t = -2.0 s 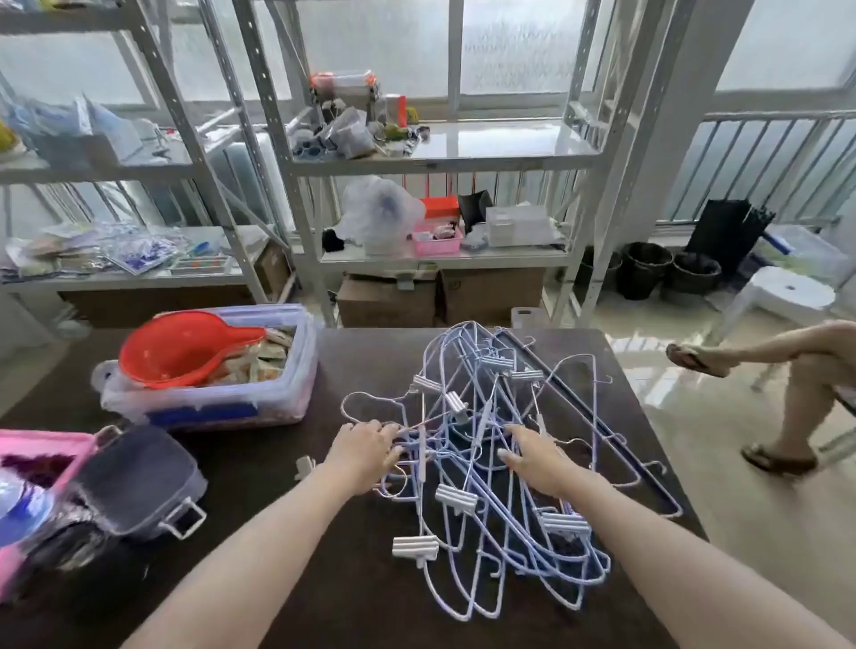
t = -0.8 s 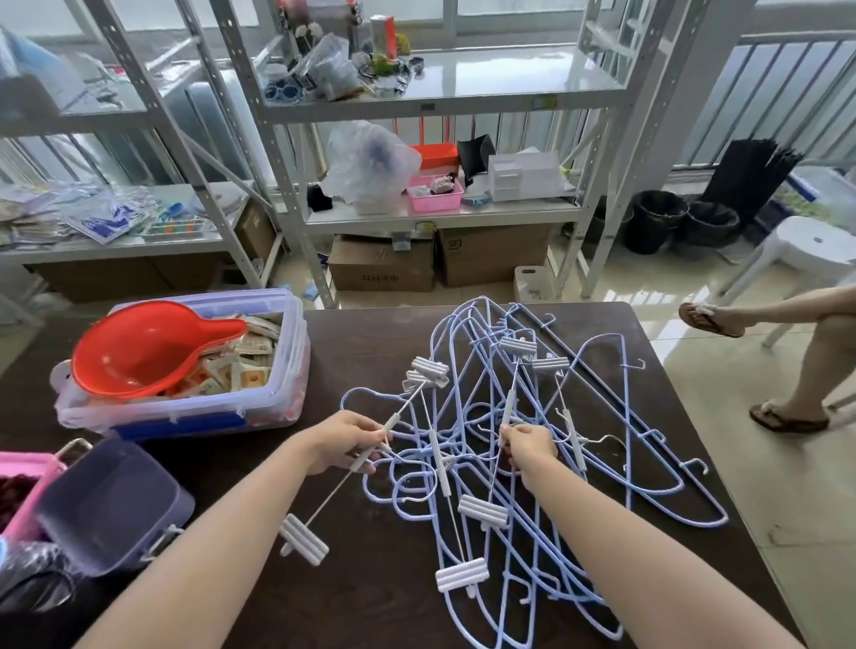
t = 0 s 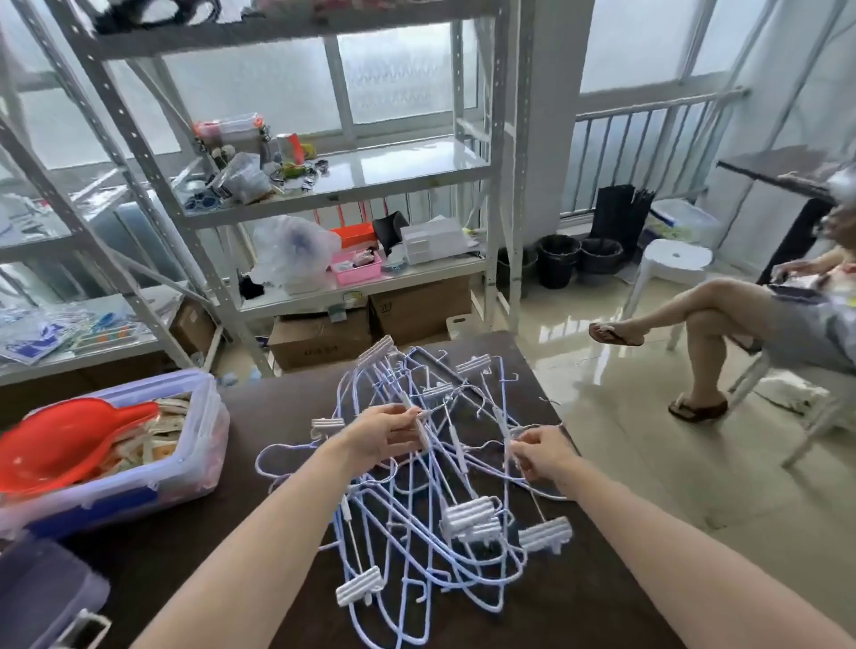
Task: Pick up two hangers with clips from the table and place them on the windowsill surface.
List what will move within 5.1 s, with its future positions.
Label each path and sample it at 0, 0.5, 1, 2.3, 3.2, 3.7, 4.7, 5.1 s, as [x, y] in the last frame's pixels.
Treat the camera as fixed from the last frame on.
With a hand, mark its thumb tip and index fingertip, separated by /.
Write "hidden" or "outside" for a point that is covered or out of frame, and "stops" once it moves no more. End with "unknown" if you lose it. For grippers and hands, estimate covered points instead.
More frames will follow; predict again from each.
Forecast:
white clip hanger: [420, 431] [741, 436] [717, 307] [379, 162] [354, 182] [359, 176] stops
white clip hanger: [508, 447] [833, 472] [787, 346] [411, 158] [343, 159] stops
left hand: [418, 413]/[427, 416] [741, 417]/[763, 423] [725, 289]/[736, 292] [381, 150]/[389, 143] [357, 170]/[355, 164] [360, 169]/[362, 161] [326, 157]/[325, 159] [323, 172]/[315, 175]
right hand: [509, 449]/[510, 456] [837, 487]/outside [782, 348]/[802, 349] [414, 159]/[417, 155] [348, 150]/[348, 155] [336, 153]/[335, 160] [345, 154]/[342, 156] [367, 154]/[371, 154]

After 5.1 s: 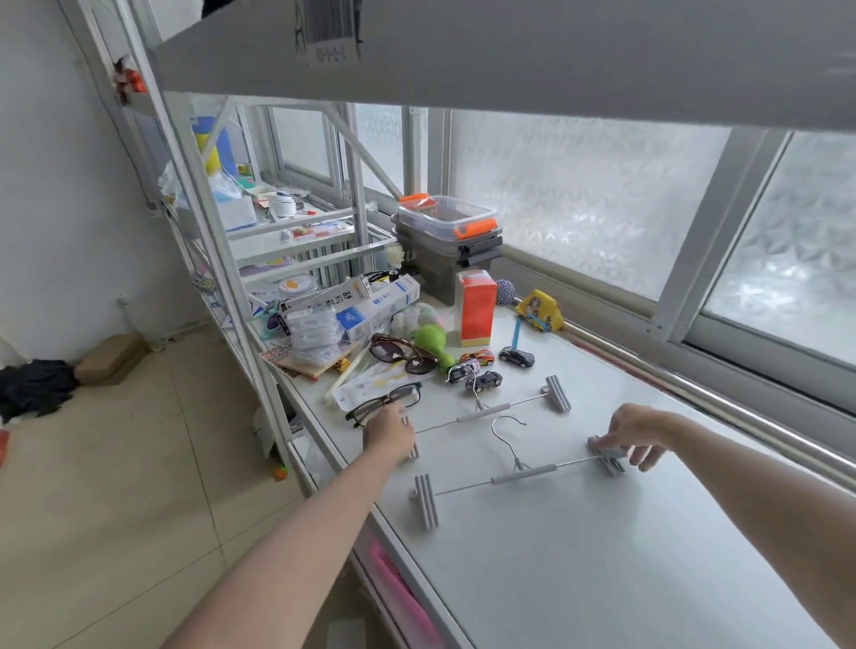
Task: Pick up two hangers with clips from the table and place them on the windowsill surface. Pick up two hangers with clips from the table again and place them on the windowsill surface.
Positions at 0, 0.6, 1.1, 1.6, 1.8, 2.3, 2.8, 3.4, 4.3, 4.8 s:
white clip hanger: [523, 474] [544, 468] [532, 441] [537, 452] stops
white clip hanger: [483, 412] [503, 421] stops
left hand: [406, 422]/[403, 408] [423, 445]/[426, 438] [427, 449]/[432, 443] [425, 444]/[427, 438] [421, 443]/[421, 439] [419, 432]/[411, 418] [391, 456]/[376, 422] unknown
right hand: [594, 446]/[614, 449] [602, 425]/[602, 430] [594, 409]/[599, 420] [592, 416]/[583, 419] [594, 417]/[587, 423] [582, 408]/[601, 408] [541, 441]/[560, 420] outside unknown

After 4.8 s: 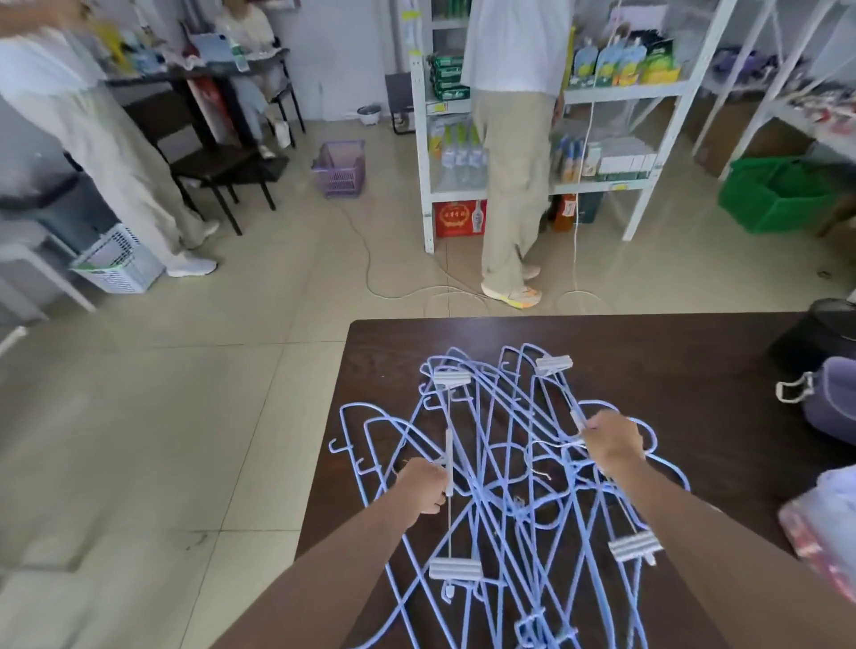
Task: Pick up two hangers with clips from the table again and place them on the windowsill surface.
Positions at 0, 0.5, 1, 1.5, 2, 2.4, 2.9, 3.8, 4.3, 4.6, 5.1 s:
white clip hanger: [584, 432] [621, 502] hidden hidden hidden hidden hidden hidden hidden hidden hidden
white clip hanger: [448, 462] [444, 453] outside hidden hidden hidden hidden hidden hidden hidden hidden
left hand: [446, 474]/[445, 482] [447, 490]/[450, 490] outside unknown
right hand: [591, 431]/[591, 447] [625, 485]/[623, 485] outside unknown

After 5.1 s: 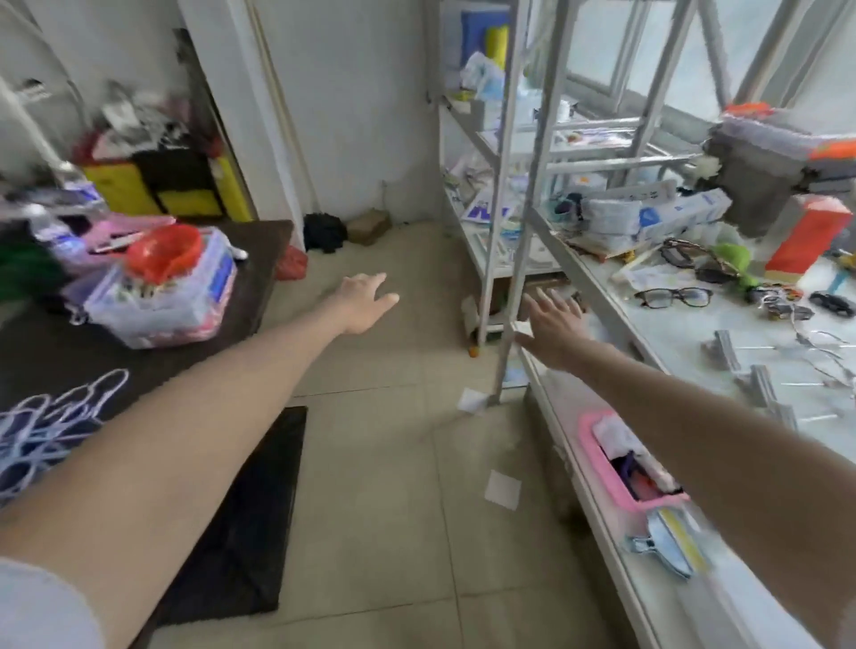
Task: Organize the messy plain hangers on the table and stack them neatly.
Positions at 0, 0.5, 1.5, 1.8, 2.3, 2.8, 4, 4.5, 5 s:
bunch of plain blue hangers: [40, 435] [40, 435] [19, 480] [32, 473] outside outside outside outside outside
left hand: [396, 293]/[379, 270] outside outside outside/[1, 528] outside outside outside outside outside
right hand: [508, 333]/[523, 294] [92, 451]/[81, 411] [49, 440]/[55, 439] [41, 444]/[60, 442] outside outside outside outside outside

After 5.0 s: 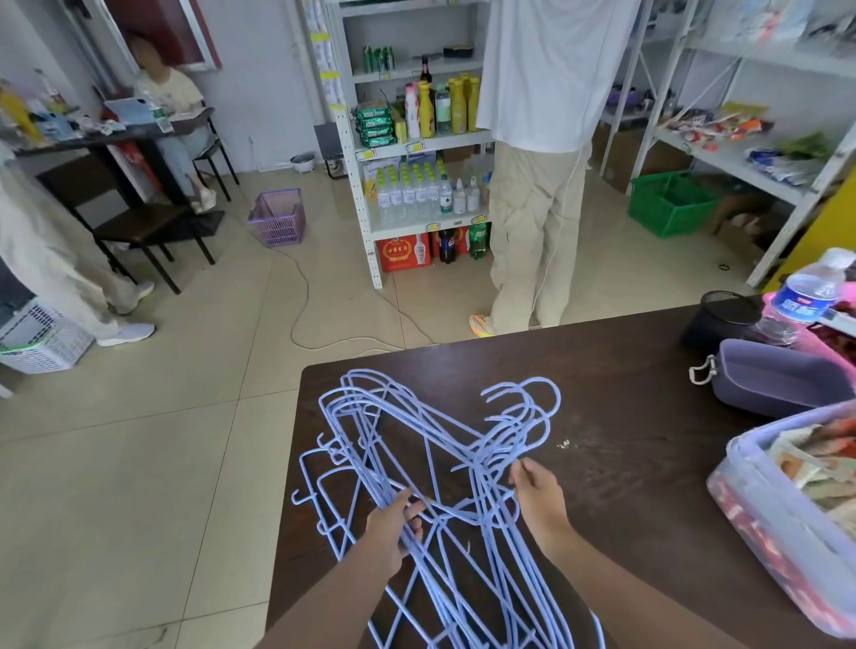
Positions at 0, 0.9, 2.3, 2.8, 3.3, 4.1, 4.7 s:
bunch of plain blue hangers: [455, 502] [460, 460] [457, 460] [460, 458] [456, 453] stops
left hand: [407, 496]/[415, 497] [424, 419]/[410, 442] [448, 482]/[446, 430] [437, 456]/[437, 443] [451, 468]/[445, 398] [436, 436]/[444, 402] [432, 446]/[442, 400]
right hand: [516, 465]/[517, 488] [476, 461]/[482, 475] [437, 464]/[452, 386] [442, 441]/[445, 382] [440, 460]/[454, 375] [482, 406]/[473, 413] [486, 394]/[482, 410]

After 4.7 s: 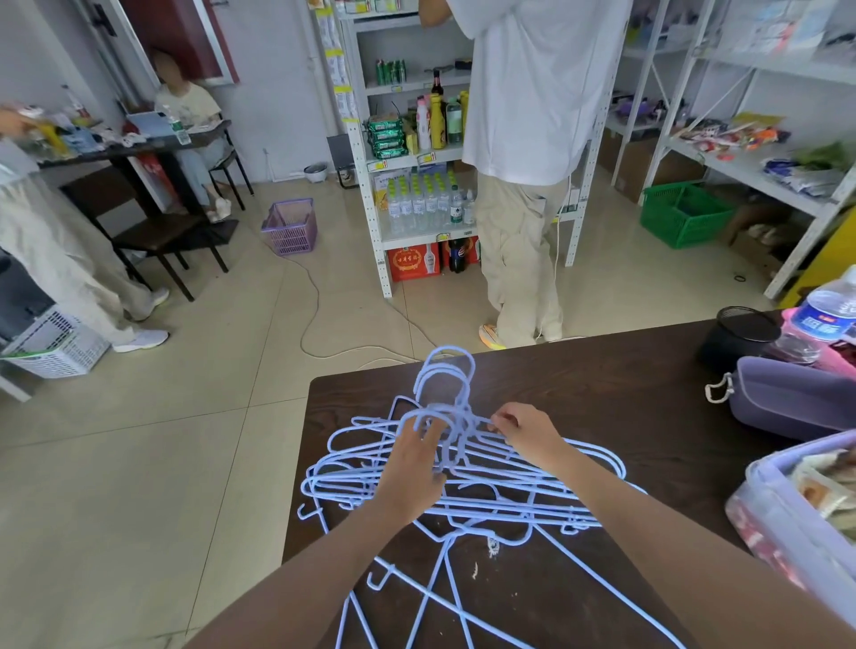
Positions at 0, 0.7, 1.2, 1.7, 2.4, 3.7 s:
left hand: [439, 464]/[449, 418] [442, 451]/[446, 432] [437, 442]/[448, 412] [465, 475]/[469, 452] [449, 454]/[457, 446] [437, 448]/[443, 438]
right hand: [495, 412]/[490, 428] [484, 437]/[484, 447] [483, 419]/[487, 429] [469, 406]/[467, 404] [484, 428]/[483, 424] [520, 404]/[520, 418]

